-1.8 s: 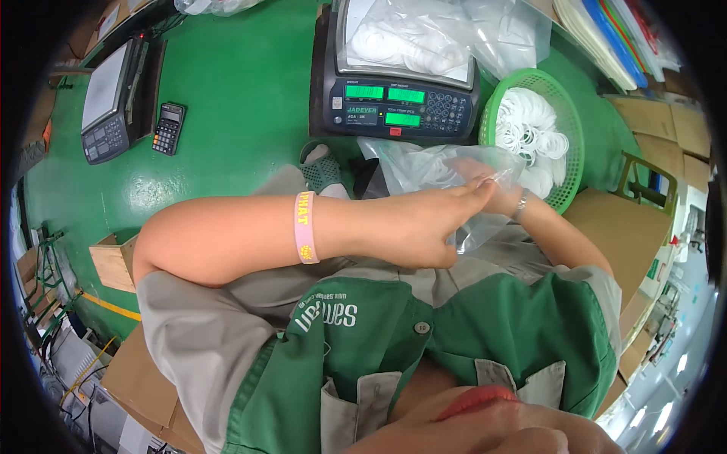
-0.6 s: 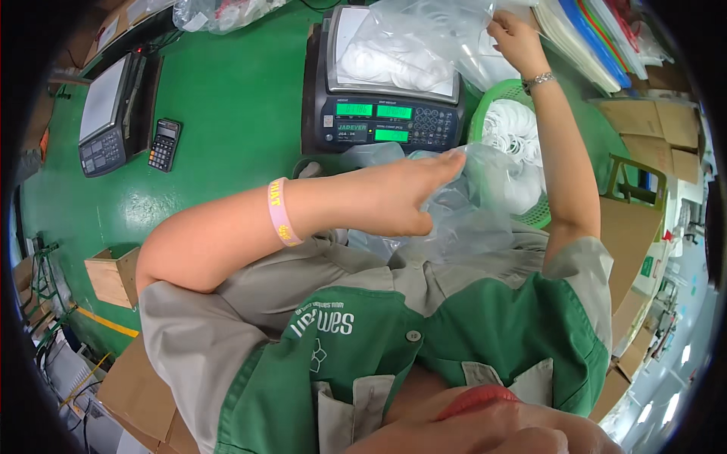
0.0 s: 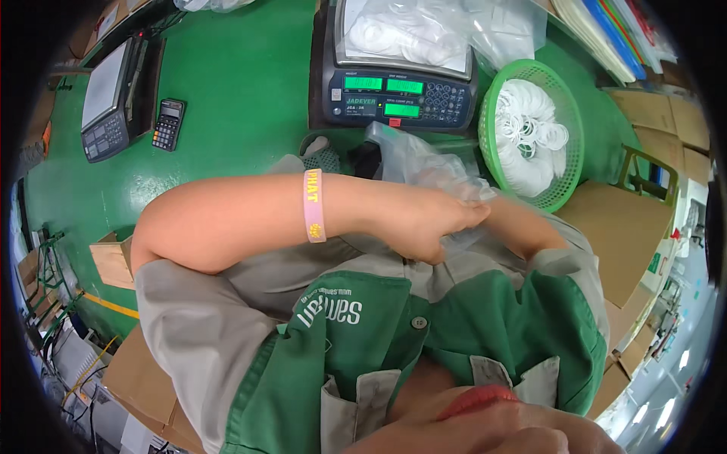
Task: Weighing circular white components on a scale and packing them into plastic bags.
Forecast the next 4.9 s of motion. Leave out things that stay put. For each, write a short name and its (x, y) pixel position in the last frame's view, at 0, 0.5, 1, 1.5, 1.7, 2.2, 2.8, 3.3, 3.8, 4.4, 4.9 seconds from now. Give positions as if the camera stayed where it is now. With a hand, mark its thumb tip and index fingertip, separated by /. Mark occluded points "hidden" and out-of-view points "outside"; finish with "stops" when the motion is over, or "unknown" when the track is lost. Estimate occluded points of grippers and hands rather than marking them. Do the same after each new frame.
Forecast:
clear plastic bag of white rings: (407, 31) (407, 31) (407, 31) (407, 31) (407, 31) (407, 31) (407, 31) (407, 31) (423, 30) (410, 23) outside
clear plastic bag of white rings: (429, 176) (437, 183) (441, 188) (454, 206) (450, 206) (443, 209) (444, 184) (435, 180) (421, 184) stops
left hand: (431, 248)/(484, 211) (412, 246)/(448, 228) (410, 243)/(442, 228) (412, 163)/(443, 125) (410, 159)/(443, 120) (405, 166)/(440, 138) (407, 200)/(456, 168) (404, 232)/(431, 219) outside outside unknown
right hand: (421, 179)/(419, 178) (421, 185)/(420, 184) (423, 188)/(421, 190) (466, 166)/(448, 168) (482, 161)/(451, 170) (466, 138)/(443, 154) (495, 5)/(492, 1) (482, 216)/(476, 203) (474, 213)/(482, 207) (531, 153)/(542, 158) (507, 144)/(520, 152)

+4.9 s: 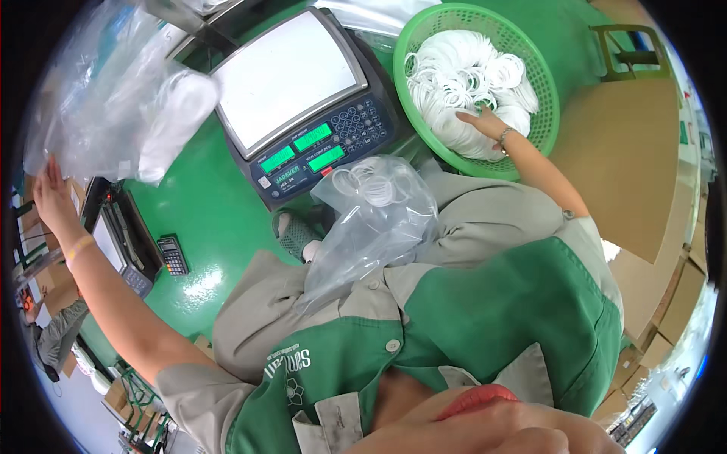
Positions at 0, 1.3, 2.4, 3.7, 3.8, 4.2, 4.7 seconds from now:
clear plastic bag of white rings: (142, 113) (159, 171) stops
clear plastic bag of white rings: (373, 221) (369, 181) (220, 54) (230, 154) (225, 160) (211, 204) (194, 195)
bunch of white rings: (471, 131) (492, 89) (299, 14) hidden hidden hidden hidden
left hand: (48, 171)/(51, 163) (310, 177)/(308, 109) unknown
right hand: (459, 114)/(483, 108) (496, 94)/(496, 74) (334, 27)/outside outside outside (301, 128)/(301, 122) (354, 207)/(361, 198)

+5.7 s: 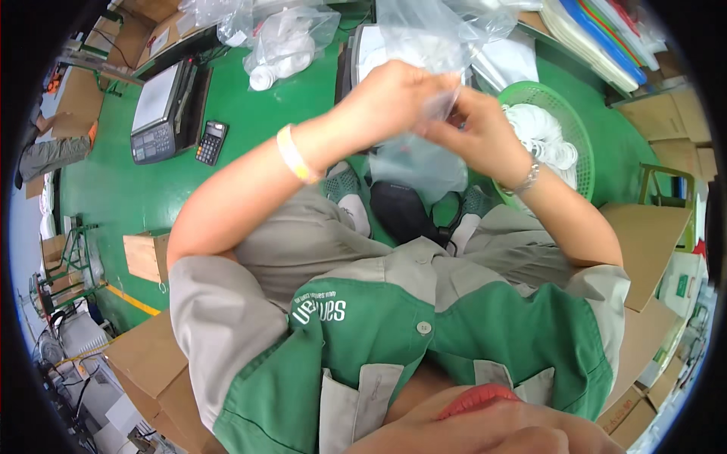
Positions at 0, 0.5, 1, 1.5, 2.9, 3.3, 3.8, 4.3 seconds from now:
clear plastic bag of white rings: (423, 40) (423, 40) (426, 43) (419, 50) (407, 49) stops
clear plastic bag of white rings: (418, 153) (438, 205) (445, 189) (440, 185) (479, 230) (467, 185) (474, 178) (459, 212)
left hand: (450, 77)/(415, 109) (415, 168)/(398, 178) (414, 186)/(430, 172) (395, 174)/(415, 166) (441, 262)/(467, 228) (422, 181)/(436, 146) (416, 196)/(432, 192) (466, 272)/(506, 232)
right hand: (434, 127)/(441, 119) (473, 167)/(460, 155) (425, 40)/(426, 32) (430, 28)/(433, 18) (496, 217)/(478, 210) (503, 175)/(479, 168) (457, 16)/(451, 5) (425, 203)/(419, 191)

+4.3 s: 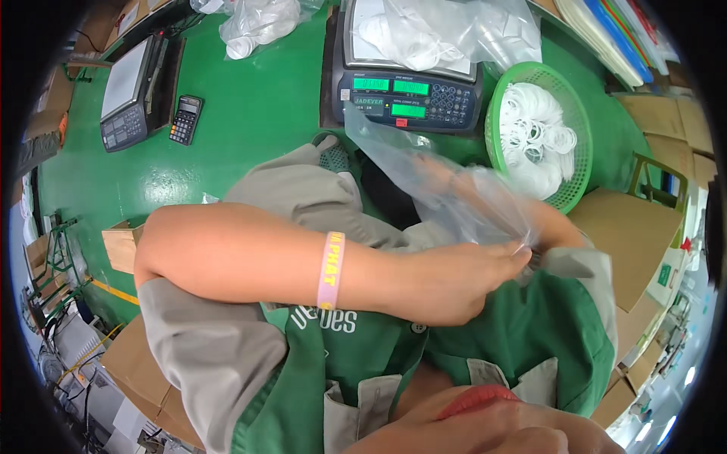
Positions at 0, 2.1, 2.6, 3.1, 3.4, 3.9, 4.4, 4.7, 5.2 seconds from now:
clear plastic bag of white rings: (423, 32) (423, 32) (423, 32) (423, 32) (432, 17) (252, 67) (259, 79) stops
clear plastic bag of white rings: (454, 193) (437, 189) (445, 178) (440, 186) (446, 184) (438, 173) (438, 173) (430, 164) (453, 127)
green plastic basket: (538, 138) (538, 138) (538, 138) (538, 138) (538, 138) (551, 139) (559, 131) stops
bunch of white rings: hidden hidden hidden hidden hidden hidden (518, 97) (511, 97) (543, 122)
left hand: (477, 277)/(519, 237) (450, 247)/(494, 213) (430, 215)/(465, 176) (416, 45)/outside outside (166, 28)/(166, 29) (445, 187)/(464, 137) (439, 152)/(444, 132) (433, 114)/(468, 85)
right hand: (418, 181)/(411, 169) (419, 174)/(416, 173) (450, 190)/(442, 185) (477, 215)/(463, 202) (490, 221)/(482, 207) (575, 127)/(574, 125) (512, 107)/(536, 85) (504, 103)/(513, 85) (549, 123)/(559, 115)

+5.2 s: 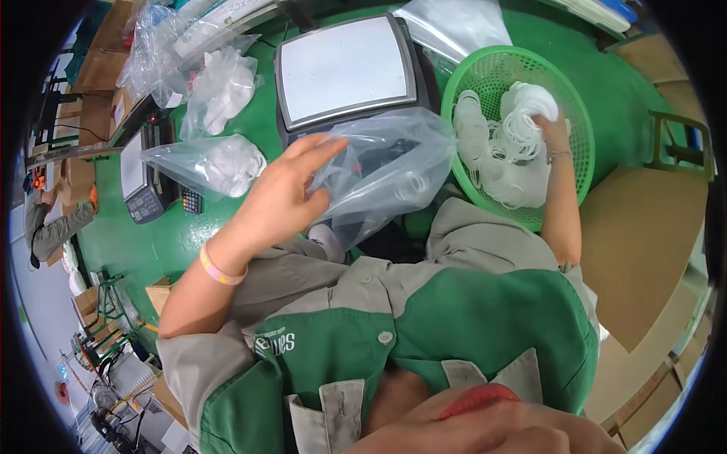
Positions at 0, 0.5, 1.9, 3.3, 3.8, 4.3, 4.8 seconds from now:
clear plastic bag of white rings: (384, 170) (385, 184) (315, 51) (335, 66) (335, 66) (335, 66) (326, 55)
bunch of white rings: (528, 113) (448, 123) hidden hidden hidden hidden hidden
bunch of white rings: hidden hidden hidden hidden hidden (529, 123) (546, 112)
left hand: (313, 191)/(345, 142) (358, 191)/(359, 109) (174, 40)/outside (142, 148)/(142, 106) (178, 134)/(145, 91) (185, 108)/(158, 71) (240, 111)/(228, 66)
right hand: (534, 114)/(545, 100) (499, 126)/(474, 101) outside (449, 104)/(453, 104) (522, 148)/(527, 132) (505, 154)/(511, 124) (555, 115)/(560, 102)

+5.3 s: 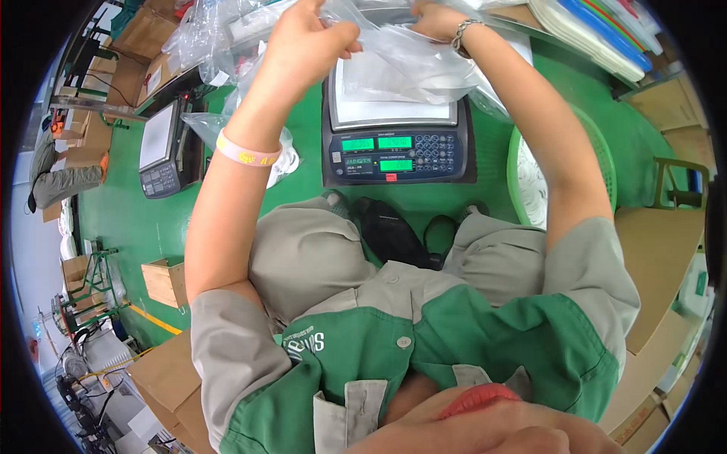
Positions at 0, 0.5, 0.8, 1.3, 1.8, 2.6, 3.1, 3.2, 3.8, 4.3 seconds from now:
clear plastic bag of white rings: (403, 62) (399, 74) (404, 84) (417, 99) (397, 74) (392, 72) (396, 82) (396, 82) (392, 81) (393, 69)
left hand: (346, 37)/outside (346, 55)/outside (335, 70)/(267, 6) (356, 106)/(282, 7) (325, 47)/(325, 15) (278, 18)/outside (261, 23)/outside (270, 27)/outside (339, 47)/(333, 21) (315, 40)/(304, 14)
right hand: (410, 28)/(416, 20) (402, 18)/(397, 22) (448, 19)/(438, 27) (477, 84)/(477, 97) (414, 29)/(407, 12) (394, 4)/(395, 15) (429, 12)/(432, 28) (418, 15)/(421, 31) (380, 53)/(384, 51) (381, 11)/(384, 10)

